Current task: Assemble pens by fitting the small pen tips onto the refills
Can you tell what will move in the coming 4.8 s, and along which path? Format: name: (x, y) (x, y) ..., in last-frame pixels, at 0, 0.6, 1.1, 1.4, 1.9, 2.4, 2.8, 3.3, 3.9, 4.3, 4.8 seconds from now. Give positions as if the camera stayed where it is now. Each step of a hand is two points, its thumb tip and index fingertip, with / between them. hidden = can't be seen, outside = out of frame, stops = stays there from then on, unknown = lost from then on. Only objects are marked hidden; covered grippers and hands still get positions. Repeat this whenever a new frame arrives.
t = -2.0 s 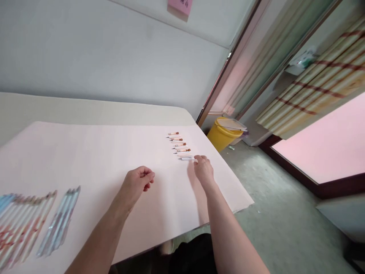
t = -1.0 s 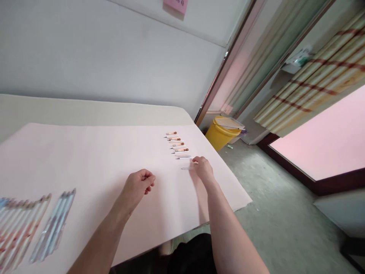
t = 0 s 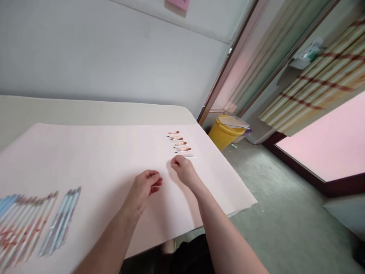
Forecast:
pale blue pen tip section: hidden hidden (188, 165) (176, 166) (164, 165) (163, 166) (162, 167) (157, 168) (150, 173) (147, 172) (132, 166)
thin white pen refill: (189, 158) (189, 158) (189, 158) (189, 158) (189, 158) (189, 158) (189, 158) (189, 158) (185, 158) (186, 160) (155, 167)
left hand: (160, 174)/(160, 175) (148, 169)/(145, 169) (155, 172)/(153, 172) (161, 176)/(160, 175) (165, 179)/(164, 177) (162, 178)/(160, 176) (162, 177)/(158, 174) (154, 171)/(154, 171) (151, 173)/(150, 172) (146, 170)/(144, 170) (132, 165)/(129, 163)
right hand: (175, 165)/(173, 167) (190, 167)/(186, 164) (194, 168)/(191, 169) (180, 166)/(178, 164) (165, 165)/(165, 159) (164, 166)/(164, 160) (164, 166)/(164, 161) (161, 169)/(161, 165) (189, 159)/(187, 153) (196, 165)/(192, 163) (171, 170)/(168, 173)

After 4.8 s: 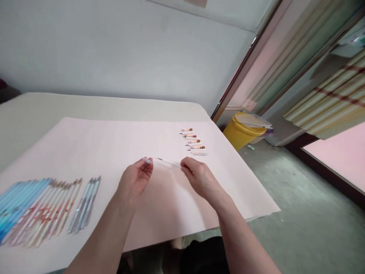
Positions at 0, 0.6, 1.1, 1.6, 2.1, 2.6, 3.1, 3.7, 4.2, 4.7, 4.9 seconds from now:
pale blue pen tip section: (147, 161) (146, 158) (156, 163) (152, 163) (153, 163) (145, 163) (139, 161) (142, 159) stops
thin white pen refill: (170, 163) (161, 166) (164, 168) (161, 169) (165, 170) (159, 167) (150, 164) hidden hidden hidden hidden
pale blue pen barrel: (199, 154) (199, 154) (199, 154) (199, 154) (199, 154) (186, 158) (167, 166) (163, 167) stops
left hand: (146, 160)/(144, 158) (146, 156)/(144, 155) (156, 160)/(155, 159) (157, 162)/(155, 163) (153, 163)/(152, 163) (146, 162)/(145, 161) (143, 160)/(141, 160) (146, 158)/(145, 157) (146, 158)/(144, 156) (144, 157)/(142, 156) (144, 156)/(142, 155)
right hand: (186, 168)/(183, 170) (176, 171)/(173, 176) (171, 171)/(168, 176) (168, 172)/(166, 177) (207, 159)/(206, 152) (195, 161)/(192, 161) (177, 169)/(174, 169) (173, 170)/(170, 177) (171, 169)/(170, 171) (170, 168)/(167, 173) (168, 169)/(166, 176)

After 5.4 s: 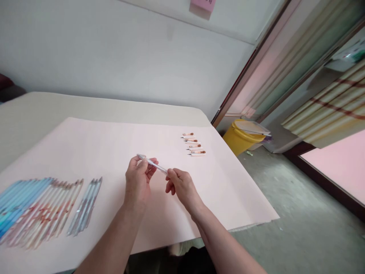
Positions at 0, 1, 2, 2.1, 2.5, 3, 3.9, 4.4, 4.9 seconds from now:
pale blue pen tip section: (145, 159) (145, 160) (144, 159) (145, 159) (146, 159) (146, 159) (148, 158) (149, 158) (121, 184)
pale blue pen barrel: (163, 170) (164, 169) (163, 170) (162, 170) (163, 170) (162, 171) (161, 180) (159, 183) (127, 205)
left hand: (147, 159)/(146, 157) (147, 159)/(145, 157) (147, 159)/(145, 157) (147, 159)/(145, 157) (148, 158)/(148, 157) (148, 159)/(148, 156) (150, 157)/(151, 154) (149, 157)/(150, 152) (171, 175)/(179, 173)
right hand: (170, 170)/(167, 181) (168, 173)/(169, 175) (165, 174)/(169, 176) (168, 172)/(169, 181) (168, 177)/(169, 178) (165, 175)/(166, 178) (163, 178)/(164, 182) (160, 180)/(160, 184) (126, 208)/(127, 210)

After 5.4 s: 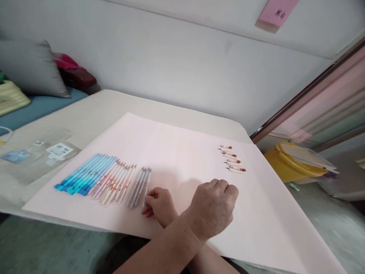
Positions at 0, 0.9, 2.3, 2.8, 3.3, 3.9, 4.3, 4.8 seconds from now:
pale blue pen barrel: (144, 196) (152, 187) stops
cream pen tip section: hidden hidden (221, 172) (206, 175) (209, 176) (206, 174) (208, 174) (210, 175)
left hand: (223, 197)/(232, 200) (228, 179)/(232, 180) (216, 181)/(216, 179) (205, 174)/(207, 173) (207, 175)/(209, 174) (204, 173)/(206, 172) (206, 173)/(207, 172) (208, 173)/(208, 172)
right hand: (148, 199)/(147, 199) (196, 175)/(195, 176) (230, 179)/(226, 178) (253, 201)/(248, 193) (246, 194)/(241, 193) (246, 179)/(242, 176) (241, 177)/(237, 179) (226, 179)/(227, 183)

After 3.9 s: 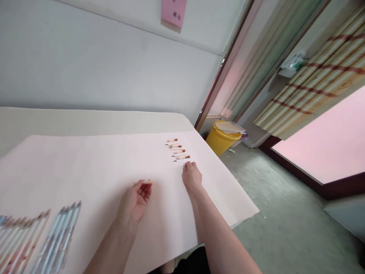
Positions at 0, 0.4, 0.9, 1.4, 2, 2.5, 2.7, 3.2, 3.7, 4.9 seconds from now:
thin white pen refill: (181, 160) (181, 160) (181, 160) (181, 160) (177, 160) (182, 170) (181, 171) (165, 171) (157, 179) hidden
left hand: (144, 182)/(144, 180) (145, 181)/(145, 180) (146, 181)/(145, 180) (148, 182)/(147, 181) (148, 181)/(148, 181) (148, 182)/(149, 182) (148, 182)/(148, 182) (143, 179)/(143, 179) (139, 178)/(139, 178) (153, 184)/(151, 186)
right hand: (187, 168)/(185, 166) (180, 169)/(178, 172) (161, 181)/(162, 185) (154, 181)/(159, 186) (171, 169)/(176, 159) (187, 169)/(182, 167) (187, 169)/(184, 170) (175, 172)/(172, 174) (168, 178)/(165, 183) (145, 186)/(144, 175)

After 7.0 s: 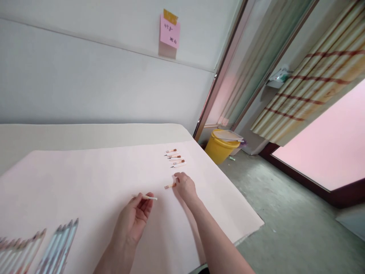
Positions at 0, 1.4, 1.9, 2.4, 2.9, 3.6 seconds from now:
cream pen tip section: (141, 196) (127, 194) (127, 194) (123, 192) (127, 192) (129, 191)
thin white pen refill: (152, 198) (140, 195) (139, 195) (138, 194) hidden hidden
orange and cream pen barrel: (171, 186) (147, 196) (145, 197) (144, 197) (140, 198) (140, 197)
left hand: (143, 195)/(142, 196) (130, 193)/(129, 193) (130, 191)/(131, 192) (129, 190)/(129, 191) (132, 190)/(133, 191) (135, 189)/(136, 190)
right hand: (178, 179)/(174, 179) (165, 193)/(160, 198) (162, 195)/(158, 201) (162, 196)/(158, 202) (160, 196)/(157, 202) (159, 195)/(156, 200)

